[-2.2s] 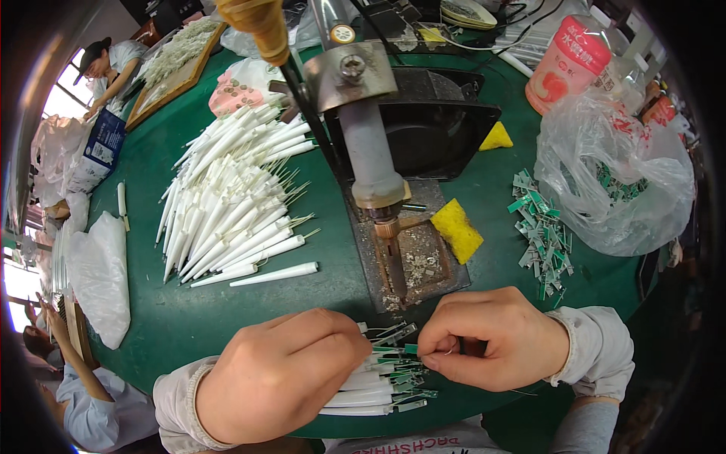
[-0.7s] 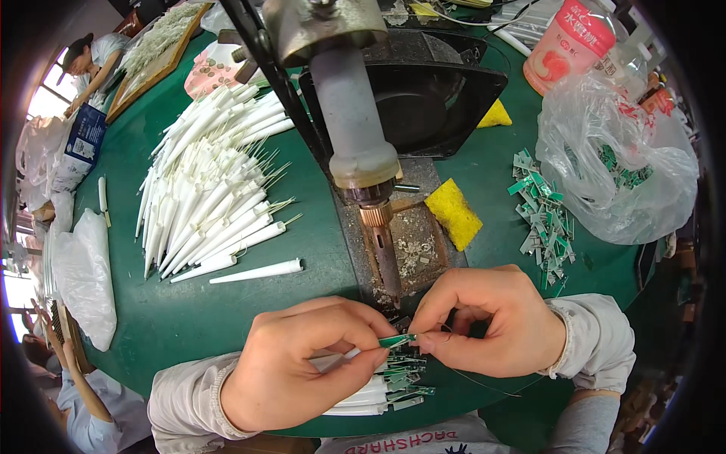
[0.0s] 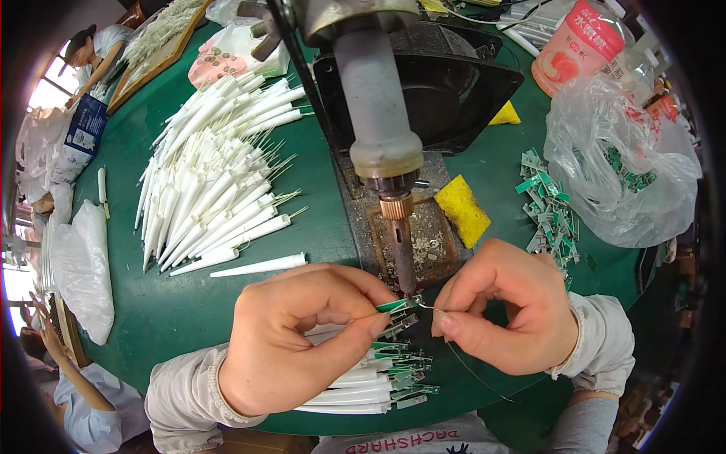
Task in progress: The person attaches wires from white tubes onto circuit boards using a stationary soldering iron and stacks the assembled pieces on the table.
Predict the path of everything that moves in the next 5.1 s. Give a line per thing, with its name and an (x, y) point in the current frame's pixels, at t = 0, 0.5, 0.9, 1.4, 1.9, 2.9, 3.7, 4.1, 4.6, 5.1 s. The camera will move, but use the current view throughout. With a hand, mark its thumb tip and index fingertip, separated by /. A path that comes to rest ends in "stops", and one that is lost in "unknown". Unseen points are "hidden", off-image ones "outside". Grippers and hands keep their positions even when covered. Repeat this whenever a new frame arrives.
thin solder wire: (463, 362) (457, 364) (456, 365) (506, 379) hidden hidden hidden hidden hidden (528, 389)
white tube with wires: (324, 333) (325, 333) (322, 332) (338, 364) hidden hidden hidden hidden hidden hidden
small green circuit board: (399, 304) (404, 306) (404, 300) (401, 345) hidden hidden hidden hidden hidden hidden
white tapered tube: (262, 267) (262, 267) (262, 267) (262, 267) (262, 267) (213, 325) hidden hidden hidden hidden
small green circuit board: hidden hidden hidden hidden hidden hidden hidden hidden (524, 179) (439, 336)
left hand: (376, 329)/(373, 323) (375, 330)/(372, 324) (383, 325)/(376, 319) (371, 352)/(375, 348) (385, 367)/(386, 361) (316, 352)/(315, 327) (78, 156)/(78, 129) (165, 268)/(160, 248) (249, 267)/(245, 252) (248, 275)/(247, 264)
right hand: (442, 323)/(457, 305) (435, 317)/(453, 308) (430, 314)/(447, 305) (448, 330)/(467, 317) (523, 191)/(533, 171) (523, 174)/(532, 171) (511, 168)/(521, 165) (522, 167)/(529, 161) (533, 191)/(528, 166) (464, 335)/(463, 324)

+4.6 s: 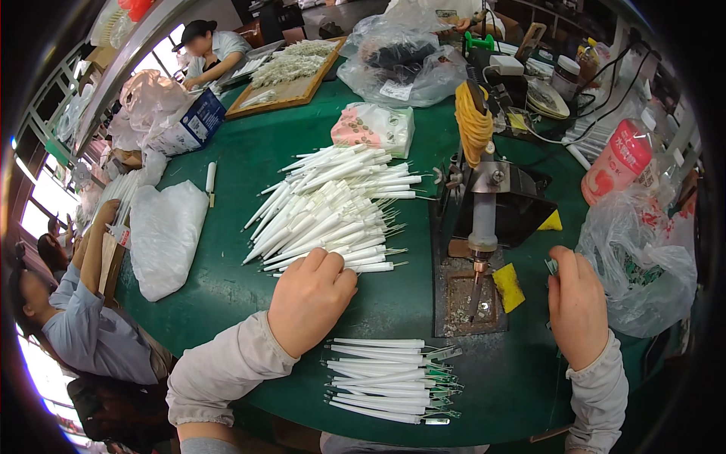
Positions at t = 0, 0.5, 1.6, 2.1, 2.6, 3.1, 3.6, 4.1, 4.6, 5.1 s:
thin solder wire: hidden (529, 411) hidden hidden (498, 398) (497, 398) (495, 388) (495, 386) (492, 384) (489, 382)
white tube with wires: hidden hidden (392, 374) (395, 372) (399, 370) (395, 368) (396, 357) (404, 341) (403, 342) (397, 344)
small green circuit board: (551, 268) (474, 363) hidden hidden (449, 362) (448, 361) (455, 350) (461, 331) (460, 331) (458, 324)
left hand: (343, 291)/(348, 278) (343, 295)/(349, 286) (417, 393)/(424, 389) (426, 377)/(441, 371) (430, 375)/(436, 367) (432, 371)/(434, 365) (430, 358)/(436, 354) (438, 341)/(440, 335) (439, 342)/(442, 334) (436, 329)/(435, 327)
right hand: (556, 278)/(555, 259) (491, 366)/(492, 356) (466, 395)/(460, 382) (463, 379)/(462, 372) (464, 365)/(461, 356) (464, 365)/(460, 356) (471, 355)/(469, 344) (478, 346)/(488, 339) stops

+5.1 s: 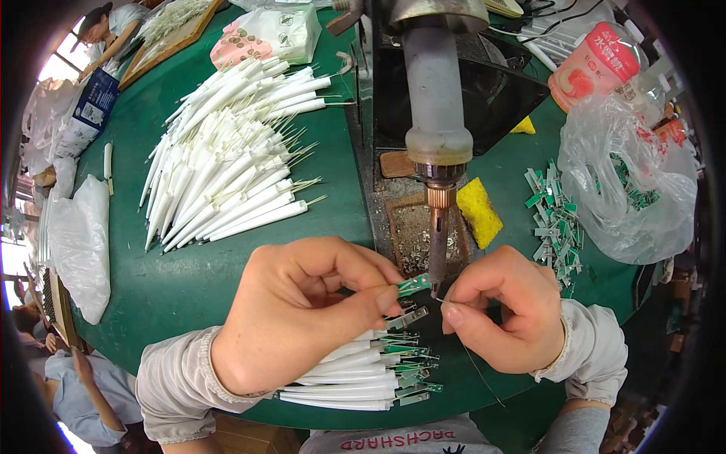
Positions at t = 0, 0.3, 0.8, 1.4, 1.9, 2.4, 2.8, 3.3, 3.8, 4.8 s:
thin solder wire: (474, 363) (495, 360) (525, 353) (554, 344) hidden hidden hidden hidden (514, 375) (479, 353)
white tube with wires: (335, 323) (331, 326) (337, 339) hidden hidden hidden hidden hidden hidden hidden
small green circuit board: (414, 285) (407, 305) (400, 328) hidden hidden hidden hidden hidden hidden hidden
white tube with wires: (262, 220) (262, 220) (262, 220) hidden hidden (357, 348) (359, 352) (356, 343) (356, 325) (356, 315)
small green circuit board: hidden hidden hidden hidden (433, 326) (414, 334) (413, 338) (413, 337) (417, 315) (427, 295)
left hand: (384, 298)/(381, 295) (377, 315)/(376, 312) (372, 339)/(376, 336) (300, 220)/(306, 206) (345, 305)/(358, 292) (387, 354)/(396, 341) (390, 357)/(397, 345) (392, 347)/(393, 343) (390, 329)/(394, 323) (398, 313)/(396, 305)
right hand: (443, 306)/(461, 300) (450, 351)/(462, 343) (544, 204)/(542, 197) (530, 215)/(537, 206) (450, 341)/(457, 327) (439, 342)/(431, 325) (437, 347)/(436, 331) (437, 344)/(432, 329) (445, 326)/(448, 305) (449, 303)/(452, 281)

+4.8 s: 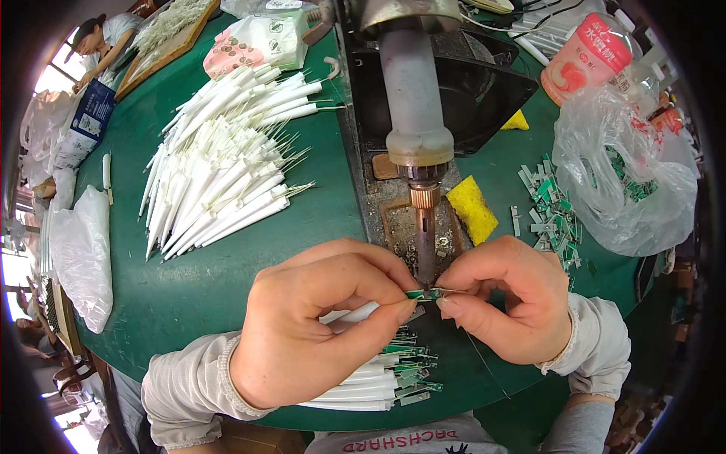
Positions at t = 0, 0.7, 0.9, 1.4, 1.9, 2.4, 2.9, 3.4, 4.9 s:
thin solder wire: (478, 352) (484, 366) (492, 371) (492, 376) (476, 355) (475, 360) (470, 353) (529, 398) (541, 368)
small green circuit board: (423, 295) (417, 304) (420, 311) (420, 309) (420, 302) (423, 288) (412, 283) (399, 305) hidden
left hand: (395, 314)/(392, 306) (390, 319)/(391, 314) (391, 325)/(391, 320) (401, 325)/(398, 314) (401, 319)/(399, 306) (403, 307)/(397, 298) (388, 302)/(382, 293) (380, 319)/(379, 315) (273, 242)/(278, 218)
right hand: (446, 302)/(448, 280) (437, 314)/(439, 297) (433, 320)/(440, 301) (436, 323)/(440, 303) (437, 314)/(443, 294) (437, 303)/(460, 297) (436, 301)/(456, 293) (464, 317)/(484, 299) (495, 281)/(495, 269)

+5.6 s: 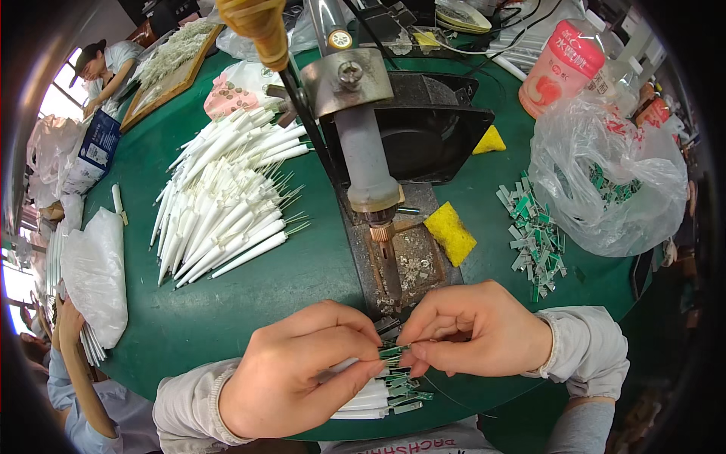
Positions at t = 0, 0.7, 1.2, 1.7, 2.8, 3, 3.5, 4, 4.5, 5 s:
thin solder wire: (445, 393) (443, 394) (454, 376) (440, 371) (532, 354) (547, 346) (543, 346) (524, 353) (510, 387) (460, 386)
white tube with wires: (338, 367) (340, 362) (330, 336) (333, 334) (317, 342) (326, 348) hidden hidden hidden hidden
small green circuit board: (391, 352) (395, 348) (394, 315) (402, 311) (378, 327) (380, 336) hidden hidden hidden hidden
white tube with wires: (252, 253) (252, 253) (252, 253) (252, 253) (252, 253) (252, 253) (268, 283) (290, 317) (316, 355) (341, 367)
small green circuit board: hidden hidden hidden hidden hidden hidden (498, 207) (462, 263) (398, 348) (393, 344)
left hand: (367, 369)/(374, 358) (378, 363)/(376, 360) (377, 332)/(374, 327) (381, 329)/(378, 325) (358, 338)/(355, 337) (358, 347)/(353, 348) (310, 284)/(307, 275) (300, 256)/(302, 247) (360, 363)/(361, 353) (380, 369)/(380, 361)
right hand: (419, 358)/(407, 344) (418, 350)/(401, 340) (421, 337)/(438, 322) (415, 327)/(434, 315) (488, 243)/(502, 241) (515, 205)/(527, 204) (512, 215)/(517, 208) (487, 267)/(495, 259) (429, 355)/(423, 342) (414, 346)/(414, 338)

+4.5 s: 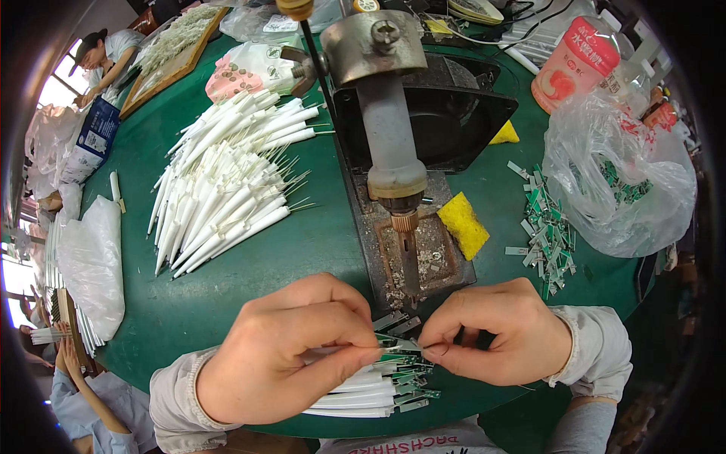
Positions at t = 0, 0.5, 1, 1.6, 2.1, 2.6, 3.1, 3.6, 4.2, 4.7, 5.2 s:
thin solder wire: (522, 387) (471, 385) (469, 385) (467, 366) (471, 362) (468, 358) (466, 356) (537, 342) (559, 337) (556, 347) hidden
white tube with wires: (323, 353) (348, 365) (347, 365) (334, 333) (340, 330) (336, 330) hidden hidden hidden (318, 344) hidden
small green circuit board: (408, 345) (403, 340) (403, 346) (404, 315) (415, 309) (410, 305) (411, 300) (396, 315) (383, 363) (372, 396) (372, 396)
small green circuit board: hidden hidden hidden hidden hidden hidden hidden hidden hidden (523, 187) (429, 325)
left hand: (369, 361)/(370, 350) (388, 367)/(389, 359) (386, 364)/(387, 359) (384, 330)/(385, 329) (392, 326)/(387, 323) (391, 321)/(385, 319) (387, 314)/(381, 311) (377, 328)/(373, 329) (381, 366)/(376, 355) (295, 220)/(296, 207) (361, 338)/(373, 330)
right hand: (440, 352)/(435, 339) (425, 344)/(425, 334) (423, 344)/(421, 337) (437, 321)/(441, 303) (451, 316)/(462, 297) (451, 311)/(462, 291) (458, 300)/(466, 284) (519, 234)/(528, 232) (541, 227)/(545, 226) (533, 215)/(536, 209) (455, 331)/(450, 316)

